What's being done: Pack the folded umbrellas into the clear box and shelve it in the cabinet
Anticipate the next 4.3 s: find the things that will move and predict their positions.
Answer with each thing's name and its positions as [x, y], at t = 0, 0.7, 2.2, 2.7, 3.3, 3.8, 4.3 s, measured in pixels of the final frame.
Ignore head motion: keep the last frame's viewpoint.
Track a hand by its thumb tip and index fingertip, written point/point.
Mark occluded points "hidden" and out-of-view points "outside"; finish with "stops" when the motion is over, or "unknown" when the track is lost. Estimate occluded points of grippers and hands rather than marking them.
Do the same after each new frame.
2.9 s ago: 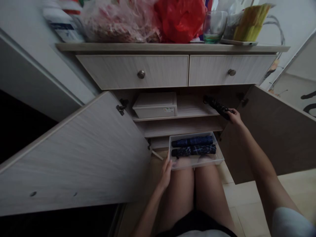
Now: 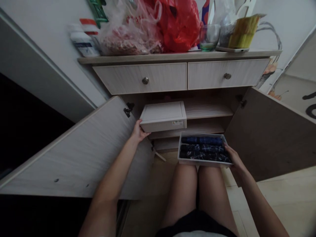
clear plastic drawer box: [204, 149] [214, 129] hidden hidden hidden hidden hidden
navy plaid folded umbrella: [203, 148] [213, 128] hidden hidden hidden hidden hidden
black patterned folded umbrella: [204, 156] [214, 135] hidden hidden hidden hidden hidden
blue folded umbrella: [203, 140] [212, 120] hidden hidden hidden hidden hidden
white box outer case: [164, 117] [161, 126] [188, 131] [187, 112] [185, 110] [186, 107] [185, 103]
left hand: [142, 120]/[147, 120] [134, 133]/[141, 131] [163, 138]/[167, 137] [175, 121]/[172, 121] [178, 120]/[171, 111] [181, 121]/[176, 111] [182, 113]/[177, 104]
right hand: [224, 146]/[221, 145] [235, 125]/[233, 124] unknown

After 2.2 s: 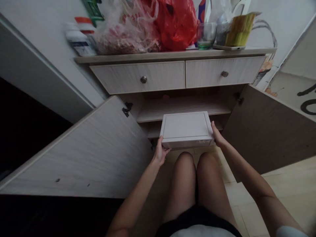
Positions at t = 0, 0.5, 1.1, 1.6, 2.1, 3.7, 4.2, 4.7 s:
white box outer case: [187, 129] [186, 110] [184, 108] [184, 105] [183, 102] [183, 99] stops
light wood cabinet door: [96, 153] [96, 153] [96, 153] [96, 153] [96, 153] [96, 153] [102, 153] [107, 153]
light wood cabinet door: [267, 134] [267, 134] [267, 134] [267, 134] [267, 134] [267, 134] [263, 133] [260, 132]
left hand: [162, 136]/[166, 136] [174, 119]/[171, 120] [177, 119]/[169, 110] [180, 120]/[175, 110] [180, 112]/[175, 103] [146, 143]/[146, 139] unknown

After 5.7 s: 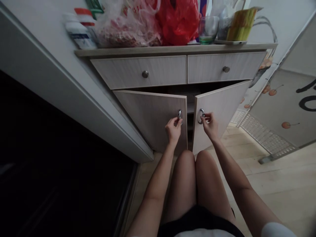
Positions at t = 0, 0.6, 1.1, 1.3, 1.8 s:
light wood cabinet door: [158, 122] [156, 115] stops
left hand: [181, 119]/[180, 119] [184, 108]/[184, 107] [184, 106]/[184, 106] [183, 110]/[179, 105] [169, 132]/[171, 124]
right hand: [202, 116]/[204, 116] [192, 105]/[193, 106] [191, 103]/[192, 103] [192, 105]/[196, 99] [211, 136]/[210, 121]

